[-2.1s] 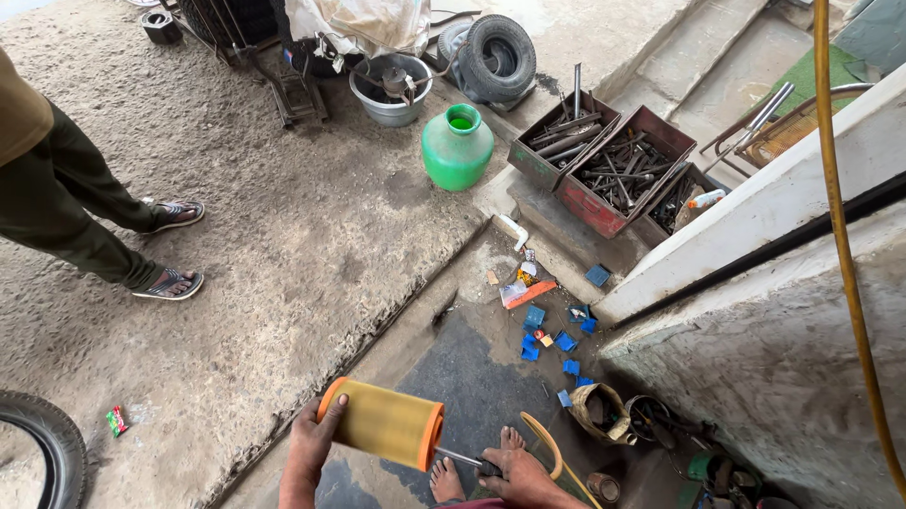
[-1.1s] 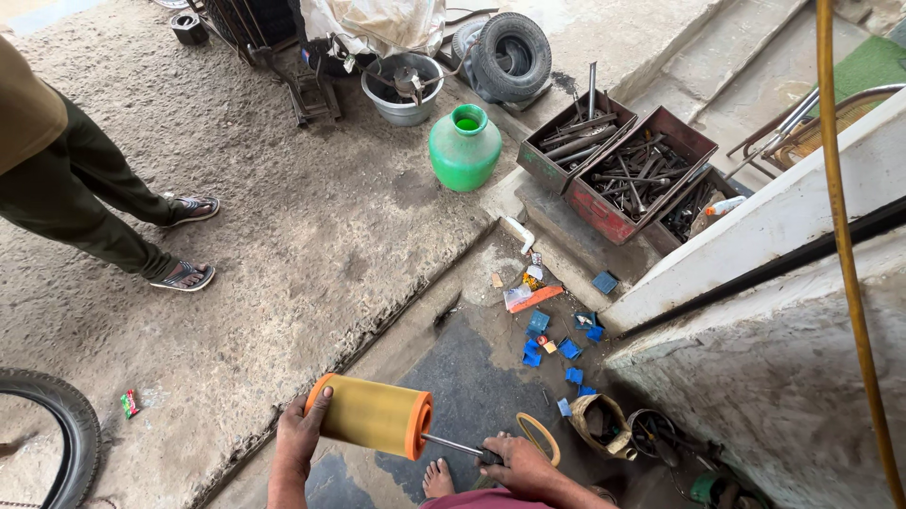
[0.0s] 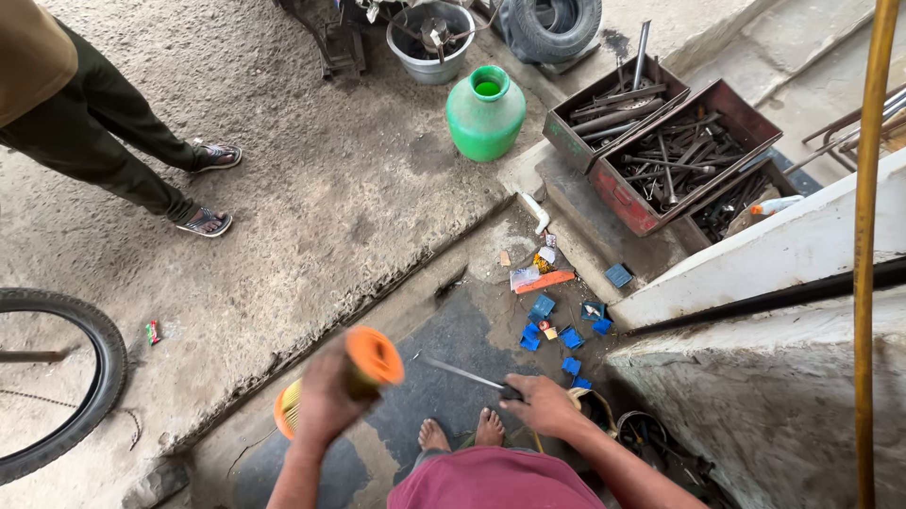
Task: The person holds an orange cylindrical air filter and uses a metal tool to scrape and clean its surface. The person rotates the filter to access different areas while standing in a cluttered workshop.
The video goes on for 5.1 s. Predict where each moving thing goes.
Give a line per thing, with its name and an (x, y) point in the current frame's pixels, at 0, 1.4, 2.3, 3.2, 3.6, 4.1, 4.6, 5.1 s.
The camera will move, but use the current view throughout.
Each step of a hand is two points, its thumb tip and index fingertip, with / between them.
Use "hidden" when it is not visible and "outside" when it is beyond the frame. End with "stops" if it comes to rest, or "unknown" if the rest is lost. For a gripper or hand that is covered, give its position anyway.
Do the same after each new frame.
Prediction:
orange cylindrical air filter: (343, 379) (406, 326) (409, 331) (417, 397) (418, 401) (416, 386) (345, 342) (365, 344)
metal air blow gun with yellow hose: (478, 379) (475, 375) (481, 383) (506, 439) (509, 434) (490, 417) (474, 365) (480, 343)
left hand: (377, 394)/(353, 350) (372, 309)/(364, 305) (384, 308)/(372, 296) (378, 382)/(378, 375) (377, 392)/(377, 387) (376, 374)/(372, 366) (342, 324)/(310, 326) (370, 323)/(353, 288)
right hand: (500, 411)/(506, 397) (471, 386)/(489, 387) (479, 394)/(494, 396) (515, 459)/(534, 452) (517, 453)/(535, 447) (491, 432)/(505, 423) (484, 378)/(498, 365) (477, 368)/(484, 358)

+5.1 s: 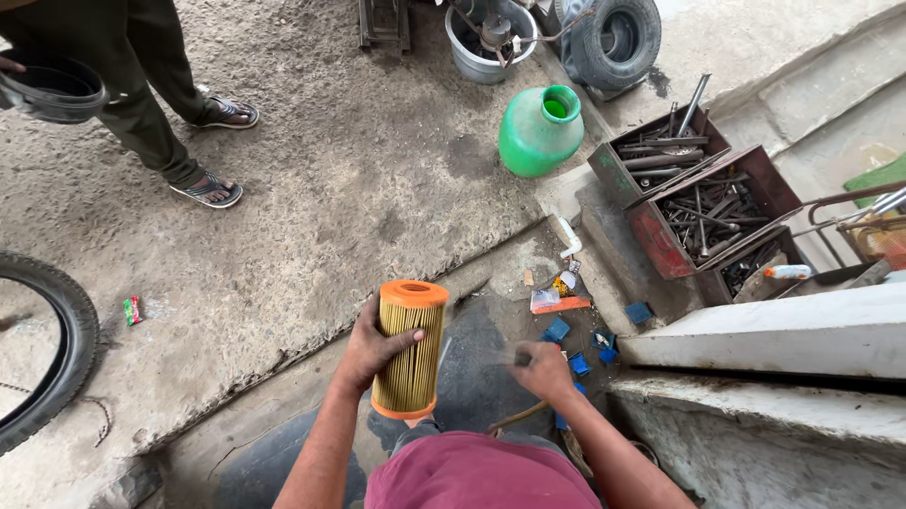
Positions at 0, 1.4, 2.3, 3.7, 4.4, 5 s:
orange cylindrical air filter: (409, 349) (463, 389) (443, 421) (349, 431) (408, 374) (550, 423)
metal air blow gun with yellow hose: (510, 359) (533, 426) (518, 463) (401, 316) (465, 461) outside
left hand: (423, 330)/(398, 287) (443, 366)/(458, 339) (387, 388)/(460, 369) (332, 411)/(321, 398) (383, 373)/(390, 347) (555, 389)/(558, 393)
right hand: (505, 384)/(511, 375) (526, 444)/(539, 441) (523, 491)/(535, 483) (417, 343)/(450, 345) (471, 476)/(487, 480) outside

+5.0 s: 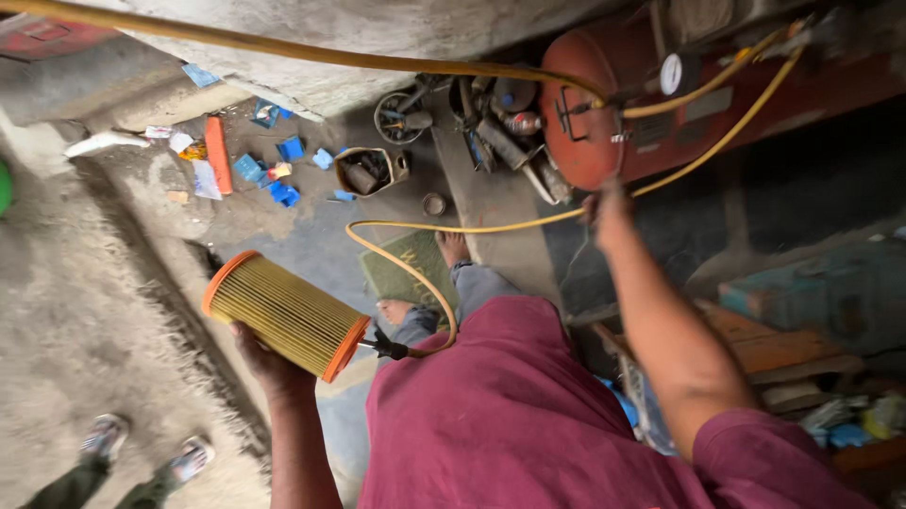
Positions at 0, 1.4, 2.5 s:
orange cylindrical air filter: (286, 315) (309, 307) (96, 485)
metal air blow gun with yellow hose: (382, 345) (396, 340) (350, 295)
left hand: (229, 329)/(258, 295) (257, 310)/(281, 289) outside/(59, 497)
right hand: (603, 173)/(588, 189) (672, 153)/(622, 171) (382, 293)/(380, 282)

